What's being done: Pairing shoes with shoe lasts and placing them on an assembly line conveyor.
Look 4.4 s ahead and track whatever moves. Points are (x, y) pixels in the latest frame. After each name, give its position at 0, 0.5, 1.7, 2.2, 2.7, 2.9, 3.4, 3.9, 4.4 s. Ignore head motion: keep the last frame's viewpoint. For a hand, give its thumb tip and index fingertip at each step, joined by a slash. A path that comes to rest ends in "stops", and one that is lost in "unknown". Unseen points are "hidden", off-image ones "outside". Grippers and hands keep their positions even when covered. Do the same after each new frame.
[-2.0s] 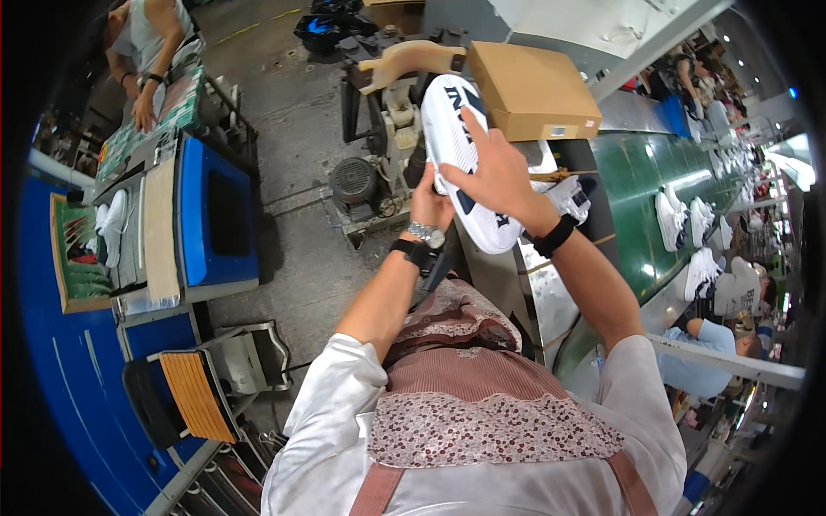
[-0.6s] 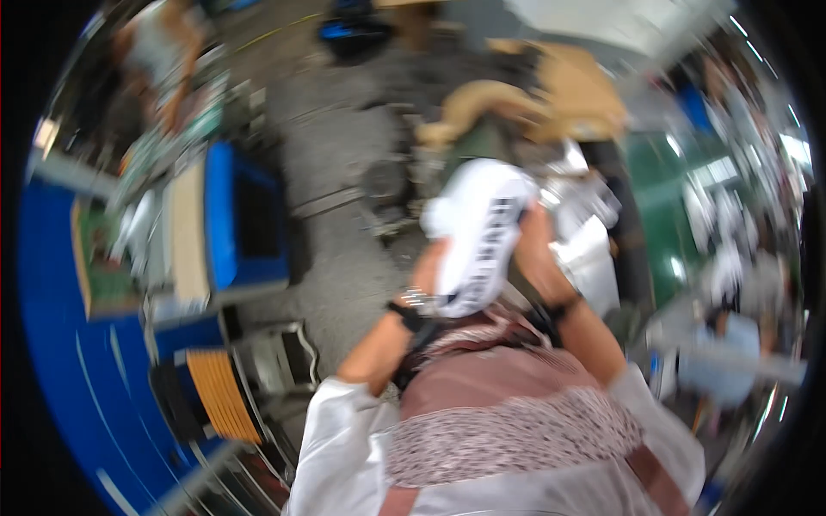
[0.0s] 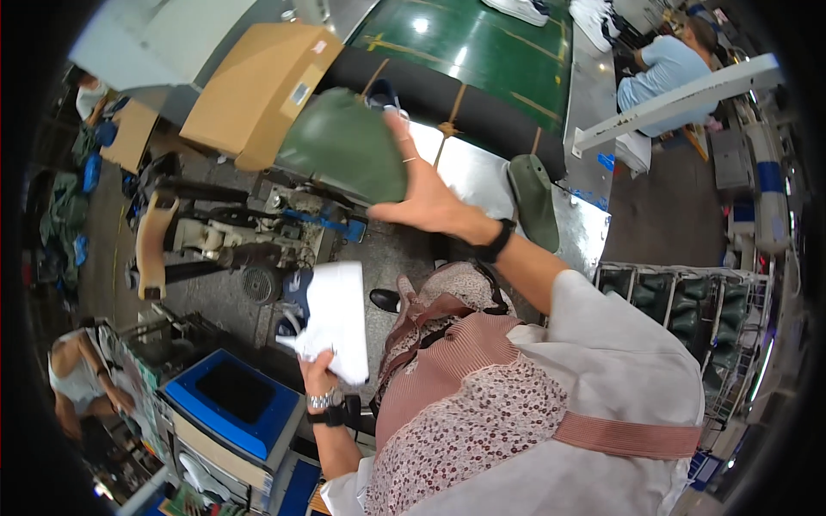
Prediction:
white sneaker with navy lining: (329, 320) (408, 144) (476, 129) (484, 83) (499, 62) stops
white sneaker with navy lining: (383, 101) (383, 101) (481, 91) (511, 71) (513, 41) stops
green shoe last: (342, 146) (564, 209) (556, 239) (556, 239) (554, 230) (563, 231) (555, 225) (555, 222) (603, 275)
green shoe last: (533, 200) (533, 200) (533, 200) (533, 200) (533, 200) (533, 200) (527, 228) (560, 254) (601, 315)
left hand: (330, 350)/(318, 323) (419, 132)/(377, 125) (455, 111)/(461, 91) (488, 68)/(494, 47) (520, 133)/(530, 114) (530, 192)/(553, 180) (551, 180)/(537, 183) (541, 206)/(531, 203) (588, 290)/(594, 270)
right hand: (380, 208)/(397, 116) (564, 229)/(589, 211) (544, 75)/(559, 71) (543, 171)/(574, 165) (541, 211)/(555, 205) (544, 214)/(553, 204) (507, 200)/(523, 192) (560, 256)/(559, 273) (600, 319)/(587, 321)

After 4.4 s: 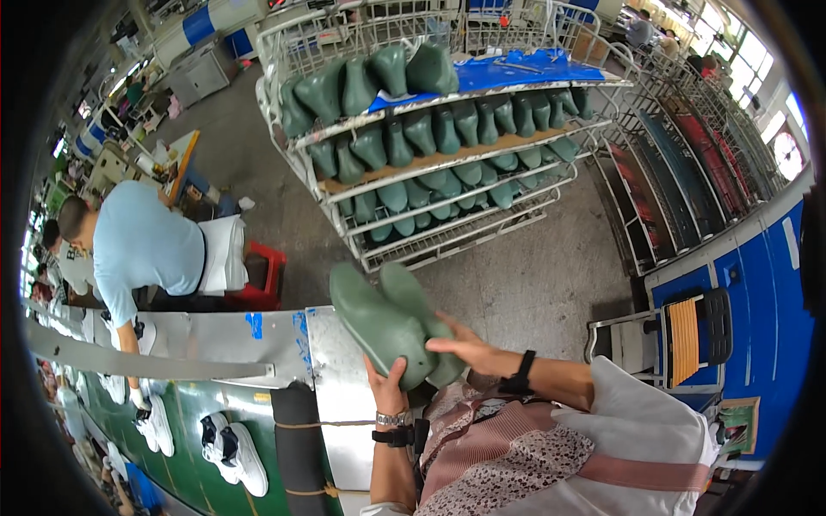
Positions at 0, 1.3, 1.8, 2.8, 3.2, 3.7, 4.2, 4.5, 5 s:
white sneaker with navy lining: hidden (681, 504) (679, 505) outside outside outside outside outside outside
left hand: (403, 358)/(375, 338) (541, 433)/(540, 438) (678, 493)/(692, 481) outside outside outside outside outside outside
right hand: (428, 342)/(431, 314) (446, 316)/(427, 317) (563, 485)/(556, 493) outside outside outside outside outside outside

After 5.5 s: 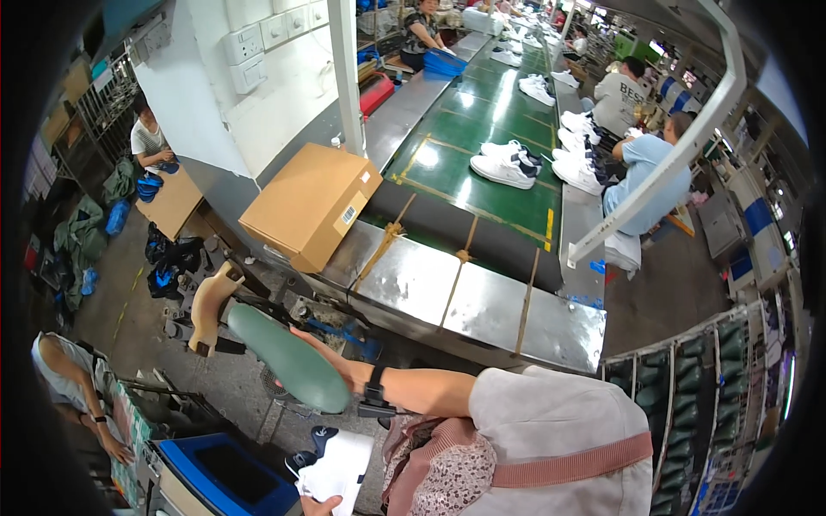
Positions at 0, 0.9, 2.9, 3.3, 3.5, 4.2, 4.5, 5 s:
white sneaker with navy lining: (333, 471) (411, 297) (394, 276) stops
green shoe last: (289, 356) (494, 290) stops
white sneaker with navy lining: hidden hidden (157, 501) (157, 501) (157, 501) (176, 496) (249, 466) (356, 333)
green shoe last: hidden hidden outside hidden hidden hidden hidden (256, 350)
left hand: (339, 497)/(318, 474) (411, 317)/(386, 301) unknown
right hand: (294, 325)/(273, 356) (445, 246)/(436, 236) (375, 347)/(360, 336) (337, 396)/(324, 389) (299, 424)/(286, 413) (336, 413)/(329, 400) (333, 392)/(334, 391) (332, 312)/(313, 284)

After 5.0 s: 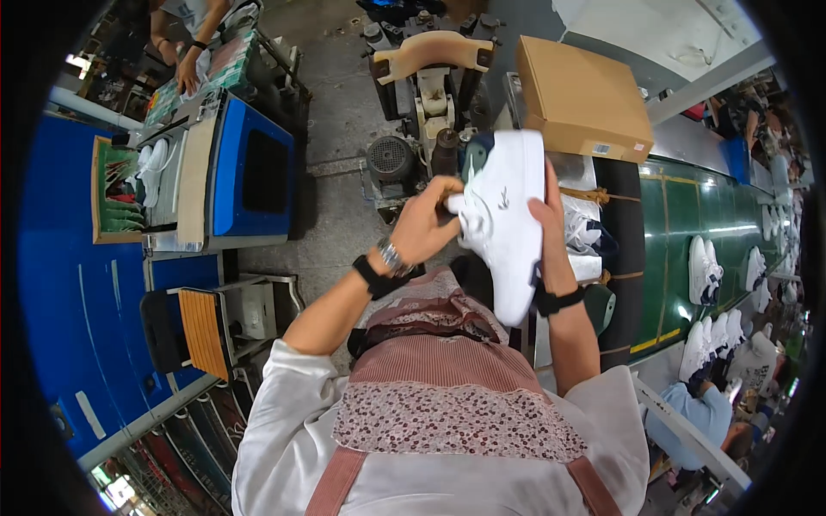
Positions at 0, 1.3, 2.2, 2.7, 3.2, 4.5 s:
white sneaker with navy lining: (581, 226) (581, 226) (581, 226) (581, 226) (581, 226) (680, 269)
white sneaker with navy lining: (506, 222) (461, 173) (381, 280) (499, 287) (559, 267) (646, 285)
green shoe last: (475, 157) hidden (441, 163) (685, 292) (619, 356) hidden
left hand: (461, 216)/(458, 192) (420, 160)/(462, 158) (338, 264)/(354, 246) (476, 285)/(475, 244) (547, 270)/(566, 230) (651, 281)/(671, 271)
right hand: (532, 199)/(537, 156) (433, 176)/(464, 113) (449, 144)/(419, 140) (606, 285)/(655, 274) (583, 346)/(601, 344) (667, 322)/(679, 325)

